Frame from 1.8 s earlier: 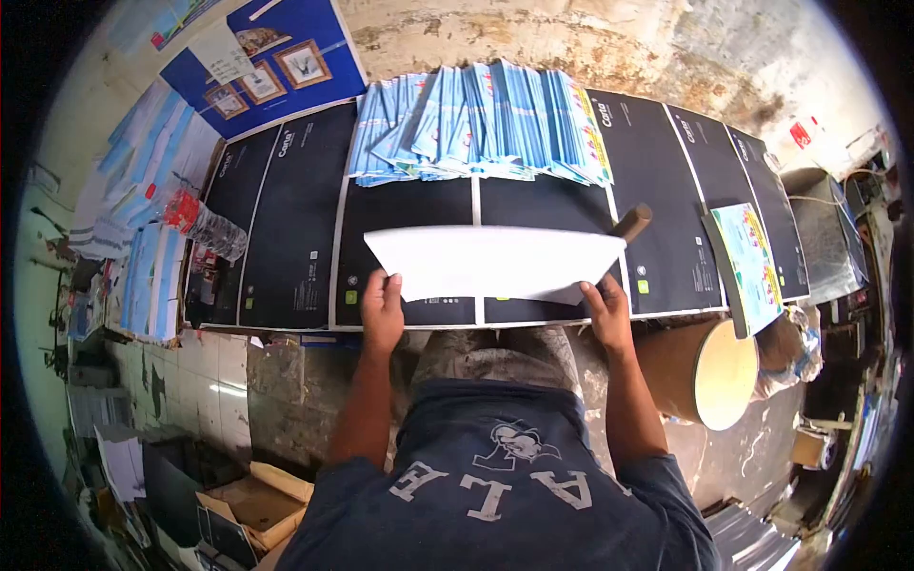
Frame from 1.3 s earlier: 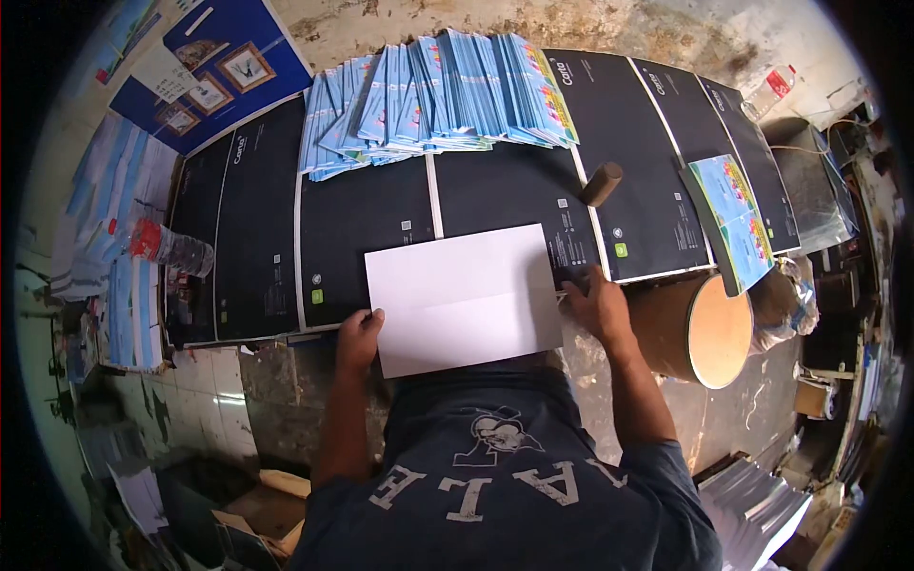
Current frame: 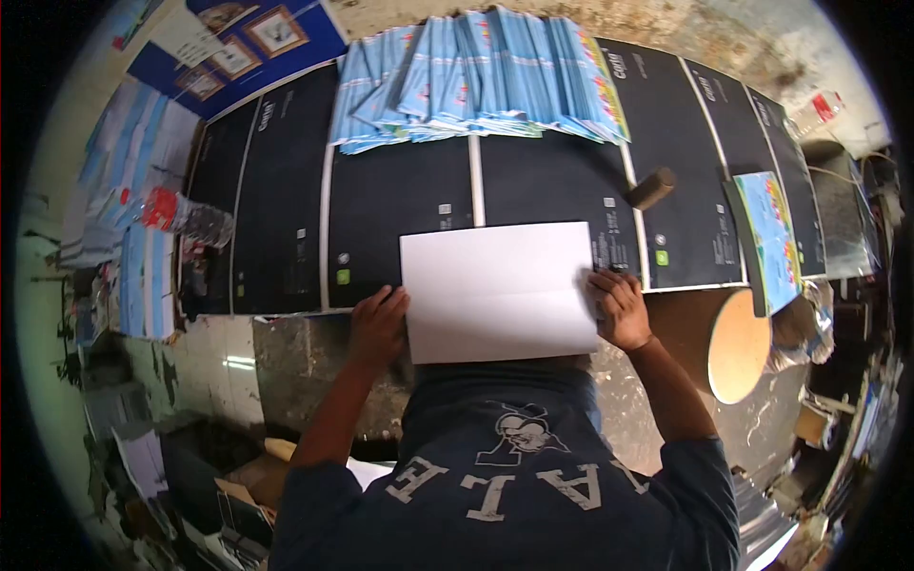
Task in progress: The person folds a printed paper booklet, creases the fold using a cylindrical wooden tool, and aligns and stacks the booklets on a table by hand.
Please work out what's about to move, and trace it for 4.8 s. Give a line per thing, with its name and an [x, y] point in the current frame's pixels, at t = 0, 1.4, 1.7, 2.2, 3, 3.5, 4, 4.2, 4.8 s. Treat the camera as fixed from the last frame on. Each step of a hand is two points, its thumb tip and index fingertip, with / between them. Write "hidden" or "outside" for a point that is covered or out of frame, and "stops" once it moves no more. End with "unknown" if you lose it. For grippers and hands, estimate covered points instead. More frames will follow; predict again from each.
bundle of printed booklet covers: [498, 291] [501, 290] [500, 291] [501, 291] [495, 294] [497, 264] [503, 248] [503, 243] [509, 242]
left hand: [402, 324]/[407, 297] [415, 322]/[404, 303] [416, 324]/[404, 303] [415, 323]/[404, 303] [416, 327]/[404, 304] [417, 286]/[395, 289] [427, 258]/[421, 210] [440, 264]/[491, 265] [465, 260]/[509, 263]
right hand: [597, 314]/[593, 284] [588, 317]/[596, 290] [587, 315]/[595, 290] [588, 315]/[596, 289] [590, 314]/[595, 290] [575, 273]/[604, 279] [570, 258]/[604, 280] stops

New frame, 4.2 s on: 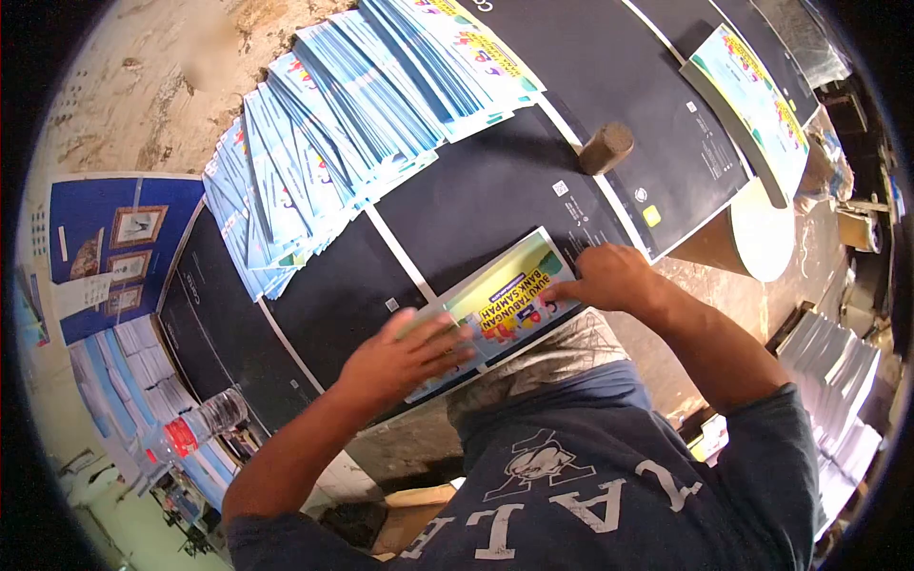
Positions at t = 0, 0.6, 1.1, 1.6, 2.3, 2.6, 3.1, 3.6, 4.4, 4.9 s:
bundle of printed booklet covers: [466, 317] [471, 313] [476, 317] [453, 324] [449, 323] [461, 320] [482, 309] [504, 295] [451, 330] [441, 334]
left hand: [420, 369]/[467, 348] [439, 355]/[483, 334] [430, 356]/[440, 344] [409, 357]/[416, 317] [434, 334]/[416, 304] [440, 321]/[426, 301] [480, 327]/[455, 287] [488, 326]/[455, 289] [412, 345]/[389, 314] [469, 340]/[425, 309]
right hand: [545, 300]/[593, 286] [542, 291]/[591, 287] [441, 336]/[429, 298] [441, 344]/[422, 298] [451, 335]/[435, 294] [463, 323]/[454, 284] [481, 338]/[462, 292] [503, 372]/[487, 276] [438, 342]/[426, 297] [453, 346]/[424, 302]

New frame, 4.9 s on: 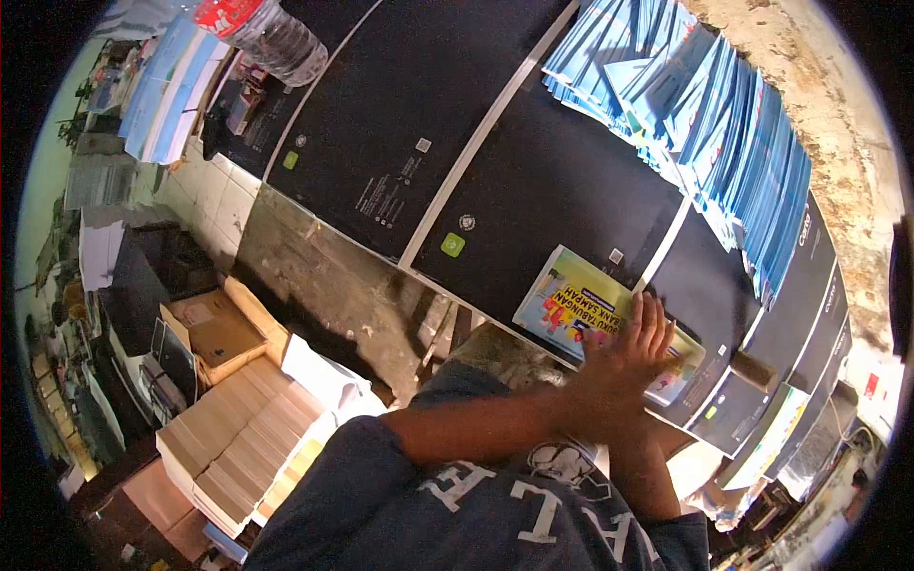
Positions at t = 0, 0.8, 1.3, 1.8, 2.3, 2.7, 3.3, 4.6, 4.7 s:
bundle of printed booklet covers: [614, 323] [633, 340] [631, 347] [627, 344] [627, 339] [625, 338] [634, 342] [641, 349] [642, 350]
cylindrical wooden tool: [753, 371] [753, 371] [740, 402] [667, 422] [605, 399] [550, 391] [549, 399] [639, 432] [647, 434]
left hand: [628, 355]/[648, 306] [606, 338]/[637, 320] [606, 339]/[643, 332] [605, 343]/[636, 329] [604, 341]/[636, 329] [602, 339]/[638, 328] [605, 342]/[638, 333] [621, 342]/[647, 347] [620, 343]/[649, 347]
right hand: [592, 332]/[639, 295] [653, 346]/[696, 327] [770, 412]/[755, 406] [695, 442]/[675, 426] [596, 412]/[604, 425] [537, 389]/[557, 397] [538, 401]/[560, 409] [650, 446]/[656, 451] [661, 449]/[664, 450]

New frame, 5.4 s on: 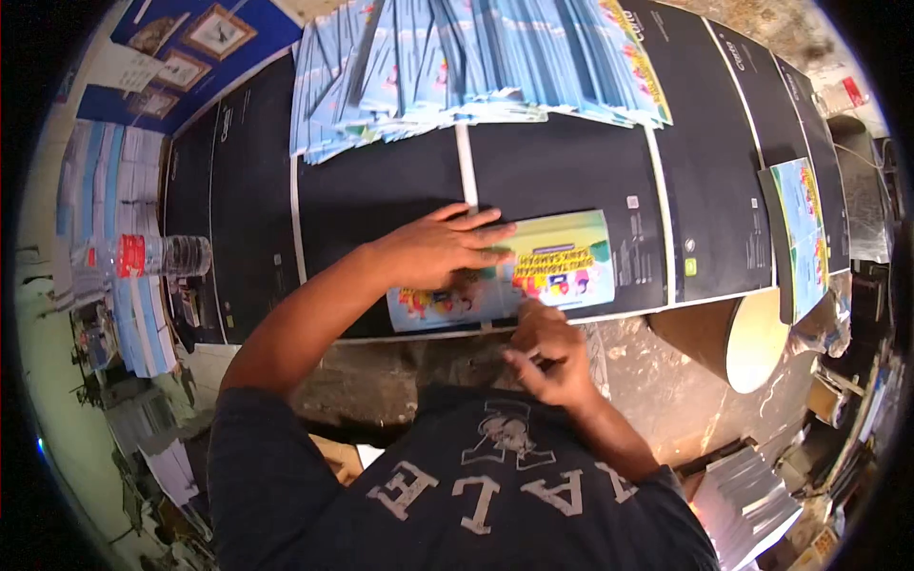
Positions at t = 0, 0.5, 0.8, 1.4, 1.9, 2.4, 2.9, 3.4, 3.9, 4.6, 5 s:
bundle of printed booklet covers: [500, 274] [484, 274] [483, 274] [475, 271] [490, 270] [494, 272] [497, 264] [475, 271] [317, 314] [484, 268] [481, 269]
cylindrical wooden tool: [537, 350] [467, 354] [447, 352] [390, 364] [419, 356] [492, 340] [489, 341] [493, 338] [491, 341] [426, 365] [430, 360]
left hand: [457, 287]/[504, 257] [474, 288]/[505, 255] [476, 288]/[501, 253] [467, 279]/[481, 250] [467, 270]/[487, 252] [480, 263]/[481, 221] [483, 271]/[473, 252] [472, 237]/[424, 174] [266, 444]/[236, 383] [462, 280]/[485, 245] [462, 288]/[484, 241]
right hand: [499, 352]/[522, 358] [434, 369]/[458, 373] [423, 358]/[443, 365] [371, 374]/[388, 365] [391, 372]/[415, 373] [465, 340]/[486, 348] [467, 339]/[484, 346] [467, 336]/[482, 344] [465, 339]/[482, 346] [400, 379]/[417, 368] [402, 361]/[414, 361]

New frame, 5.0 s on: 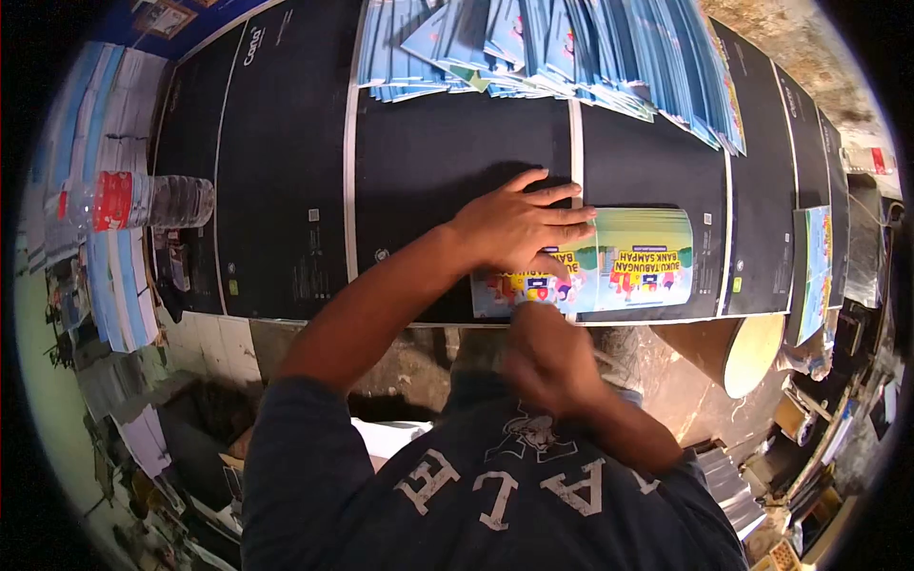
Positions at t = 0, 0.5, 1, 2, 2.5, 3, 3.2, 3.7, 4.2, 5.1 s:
bundle of printed booklet covers: [586, 261] [587, 261] [601, 261] [634, 258] [626, 257] [599, 257] [603, 258] [606, 260] [588, 257] [588, 256]
cylindrical wooden tool: [540, 360] [500, 365] [606, 336] [703, 333] [690, 340] [581, 357] [647, 331] [644, 331] [614, 341] [460, 360]
left hand: [561, 278]/[590, 232] [559, 289]/[585, 236] [558, 274]/[588, 230] [580, 271]/[616, 253] [567, 268]/[613, 247] [569, 270]/[593, 212] [576, 266]/[596, 192] [583, 261]/[580, 249] [569, 248]/[598, 224] [577, 263]/[595, 227]
right hand: [502, 359]/[522, 360] [468, 390]/[496, 381] [573, 345]/[589, 346] [681, 342]/[689, 349] [662, 347]/[671, 349] [544, 378]/[564, 371] [617, 334]/[627, 340] [610, 335]/[624, 334] [586, 340]/[597, 345] [445, 394]/[462, 380]

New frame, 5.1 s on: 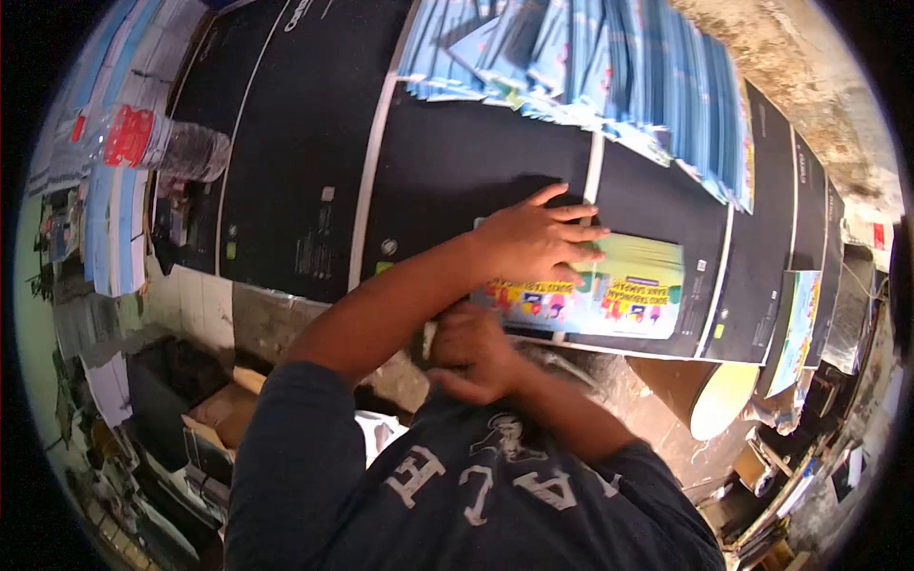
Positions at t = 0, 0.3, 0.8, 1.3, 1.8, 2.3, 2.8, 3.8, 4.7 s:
bundle of printed booklet covers: [586, 281] [582, 281] [594, 281] [601, 289] [595, 295] [584, 275] [593, 280] [612, 314] [591, 343]
cylindrical wooden tool: [454, 360] [576, 341] [564, 352] [559, 350] [564, 359] [554, 364] [464, 344] [764, 303] [764, 303]
left hand: [574, 287]/[597, 256] [571, 281]/[594, 252] [501, 280]/[464, 250] [507, 287]/[494, 269] [523, 262]/[543, 229] [505, 272]/[535, 247] [507, 273]/[533, 236] [599, 306]/[600, 294] [565, 365]/[571, 337]
right hand: [434, 391]/[451, 380] [577, 335]/[553, 353] [575, 332]/[542, 348] [553, 343]/[542, 344] [567, 355]/[550, 346] [543, 349]/[531, 352] [458, 351]/[465, 343] [783, 349]/[784, 340] [640, 368]/[631, 358]

